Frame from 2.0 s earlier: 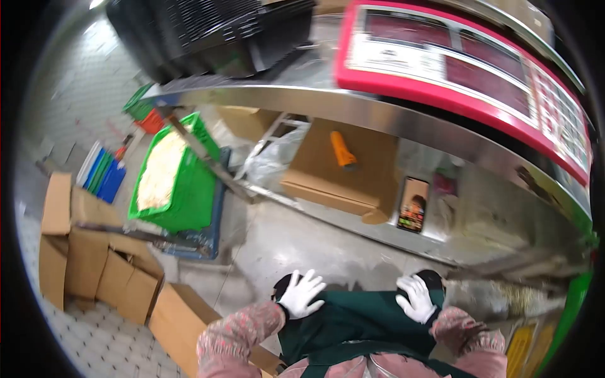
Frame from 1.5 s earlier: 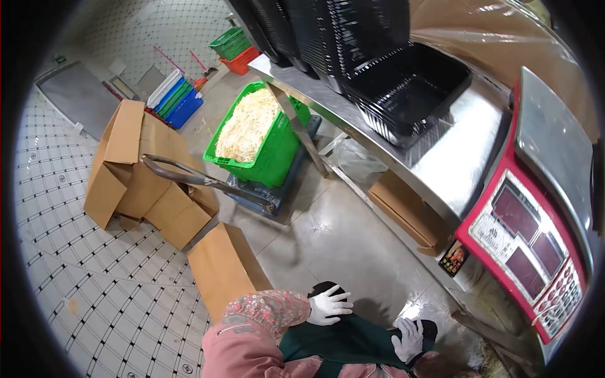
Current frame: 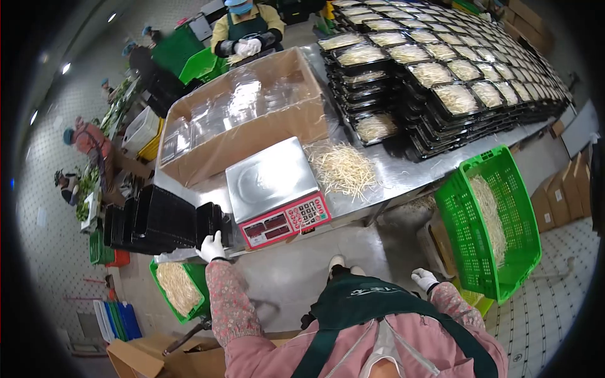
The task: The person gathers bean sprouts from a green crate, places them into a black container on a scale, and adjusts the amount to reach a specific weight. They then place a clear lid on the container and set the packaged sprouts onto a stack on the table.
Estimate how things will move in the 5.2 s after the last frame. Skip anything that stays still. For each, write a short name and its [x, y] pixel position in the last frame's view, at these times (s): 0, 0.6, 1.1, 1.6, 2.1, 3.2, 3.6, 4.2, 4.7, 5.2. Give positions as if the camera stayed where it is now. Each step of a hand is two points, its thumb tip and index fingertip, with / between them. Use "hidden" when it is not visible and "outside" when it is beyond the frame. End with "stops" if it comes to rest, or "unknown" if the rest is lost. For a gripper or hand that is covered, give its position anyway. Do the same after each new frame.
black plastic tray: [214, 223] [323, 165] [385, 169] [382, 165] [382, 165] [382, 165] [382, 165] hidden hidden hidden
left hand: [219, 233]/[216, 239] [318, 198]/[322, 187] [395, 195]/[406, 174] [473, 207]/[474, 192] [495, 177]/[489, 173] [482, 187]/[469, 195] [468, 197]/[462, 202] [478, 201]/[476, 200] [478, 205]/[474, 205] [471, 190]/[466, 194]
right hand: [412, 276]/[414, 273] [379, 253]/[381, 250] [422, 303]/[422, 301] [516, 277]/[513, 274] [495, 249]/[504, 252] [507, 216]/[509, 220] [487, 212]/[492, 217] [493, 214]/[491, 211] [474, 209]/[479, 209] [485, 229]/[493, 228]

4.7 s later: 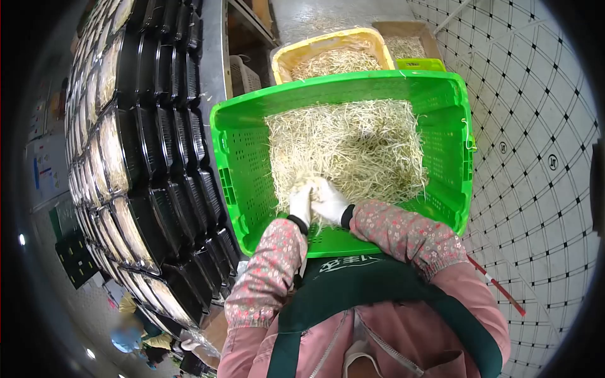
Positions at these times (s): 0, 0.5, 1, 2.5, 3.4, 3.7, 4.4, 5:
left hand: [307, 184]/[305, 180] [282, 186]/[288, 185] [281, 185]/[287, 185] [304, 172]/[305, 166] [289, 189]/[288, 190] [295, 137]/[275, 121] [312, 199]/[298, 167] [308, 200]/[313, 168]
right hand: [310, 201]/[314, 178] [348, 182]/[354, 146] [381, 168]/[386, 137] [311, 178]/[319, 156] [306, 157]/[306, 124] [305, 126]/[310, 105] [334, 184]/[325, 156] [323, 162]/[316, 131]

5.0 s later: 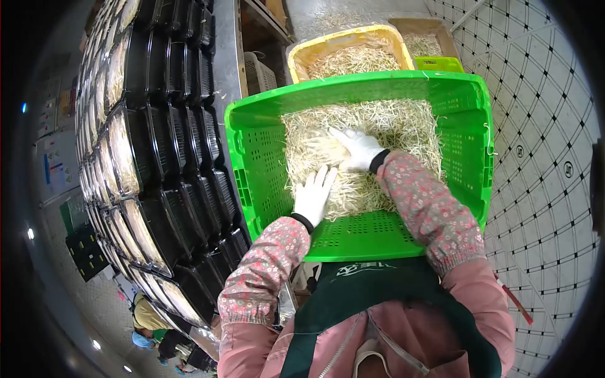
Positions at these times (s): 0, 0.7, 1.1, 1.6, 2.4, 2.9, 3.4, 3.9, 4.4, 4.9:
black plastic tray: hidden hidden hidden hidden [258, 303] [258, 303] [265, 297] [246, 325] [258, 354] [265, 361]
handful of bean sprouts: hidden hidden hidden hidden [328, 167] [336, 171] [350, 167] [246, 333] [260, 368] [265, 367]
left hand: [325, 203]/[332, 170] [338, 167]/[329, 128] [327, 187]/[322, 164] [312, 186]/[297, 178] [305, 221]/[313, 208] [282, 282]/[286, 268] [266, 328]/[263, 334] [250, 345]/[243, 351] [262, 367]/[257, 361] [266, 367]/[257, 367]
right hand: [341, 163]/[334, 131] [362, 159]/[352, 125] [378, 126]/[382, 122] [330, 135]/[343, 105] [335, 179]/[325, 142] [338, 188]/[334, 157] [355, 188]/[343, 164] [266, 334]/[236, 329] [260, 364]/[251, 366] [274, 367]/[260, 365]

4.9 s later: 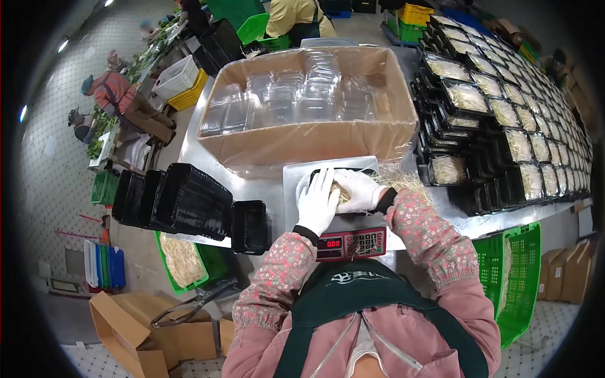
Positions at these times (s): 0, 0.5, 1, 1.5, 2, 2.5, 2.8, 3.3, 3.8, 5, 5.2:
handful of bean sprouts: [340, 192] [354, 190] [345, 192] [345, 192] [345, 192] [356, 187] [357, 186] [355, 186] [352, 186] stops
left hand: [336, 192]/[330, 171] [338, 192]/[335, 174] [296, 189]/[292, 173] [286, 198]/[283, 183] [303, 206]/[281, 184] [362, 200]/[352, 171] [360, 204]/[349, 166] [360, 200]/[352, 169] [341, 201]/[332, 170] [339, 206]/[324, 156] [341, 209]/[325, 158]
right hand: [337, 210]/[329, 176] [381, 186]/[386, 184] [422, 196]/[425, 193] [358, 181]/[353, 171] [403, 174]/[402, 146] [373, 183]/[376, 181] [413, 169]/[413, 167] [368, 188]/[373, 182] [411, 187]/[411, 179] [365, 196]/[361, 158] [373, 190]/[372, 149]

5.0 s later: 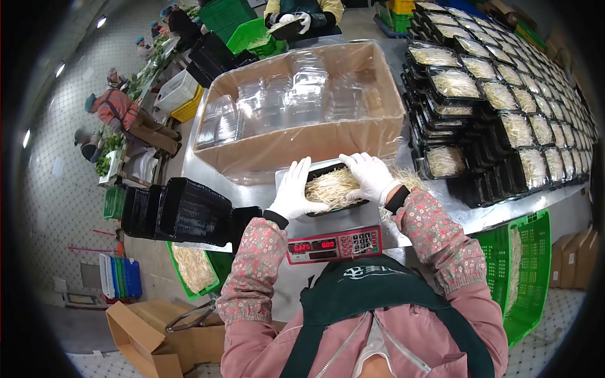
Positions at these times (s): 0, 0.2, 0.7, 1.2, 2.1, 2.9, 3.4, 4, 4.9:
clear plastic lid: hidden hidden hidden hidden [304, 140] [246, 209] [249, 206] [247, 206] [340, 183]
left hand: [326, 208]/[308, 159] [327, 211]/[308, 162] [343, 195]/[338, 174] [349, 201]/[334, 166] [257, 203]/[258, 185] [227, 235]/[223, 223] [233, 231]/[230, 219] [231, 228]/[228, 214] [316, 179]/[312, 174]
right hand: [350, 196]/[343, 159] [357, 190]/[353, 148] [329, 198]/[341, 166] [333, 136]/[332, 115] [334, 110]/[329, 113] [328, 178]/[326, 161] [330, 208]/[318, 176] [308, 193]/[307, 184] [369, 168]/[368, 158]

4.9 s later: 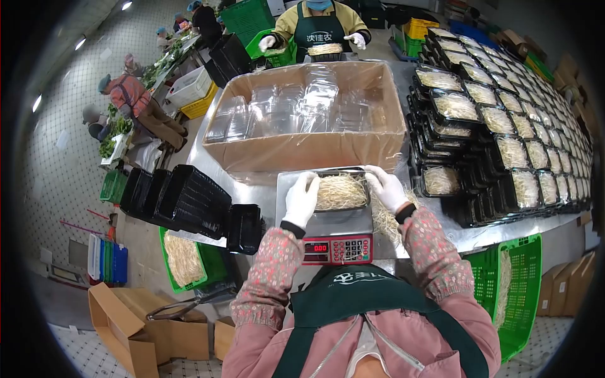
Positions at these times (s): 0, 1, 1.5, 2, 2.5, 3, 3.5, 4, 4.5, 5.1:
black plastic tray: [338, 191] [343, 190] [426, 197] [445, 175] stops
black plastic tray: [245, 228] [245, 228] [245, 228] [245, 228] [242, 221] [241, 222] [243, 209] [415, 208] stops
clear plastic lid: [338, 189] [343, 189] [426, 195] [446, 174] stops
handful of bean sprouts: [339, 192] [343, 191] [425, 196] [446, 175] stops
left hand: [316, 182]/[314, 176] [316, 215]/[311, 213] [380, 203]/[377, 183] [283, 205]/[267, 193] [251, 238]/[248, 235] [255, 236]/[247, 240] [243, 216]/[238, 211] [407, 229]/[415, 224] [480, 258]/[490, 242] [505, 268]/[511, 254]
right hand: [368, 176]/[367, 168] [370, 205]/[378, 204] [444, 188]/[447, 190] [465, 191]/[456, 192] [435, 194]/[433, 193] [398, 207]/[399, 204] [363, 205]/[376, 186] [443, 279]/[451, 269] [475, 334]/[479, 327] [518, 337]/[519, 336]

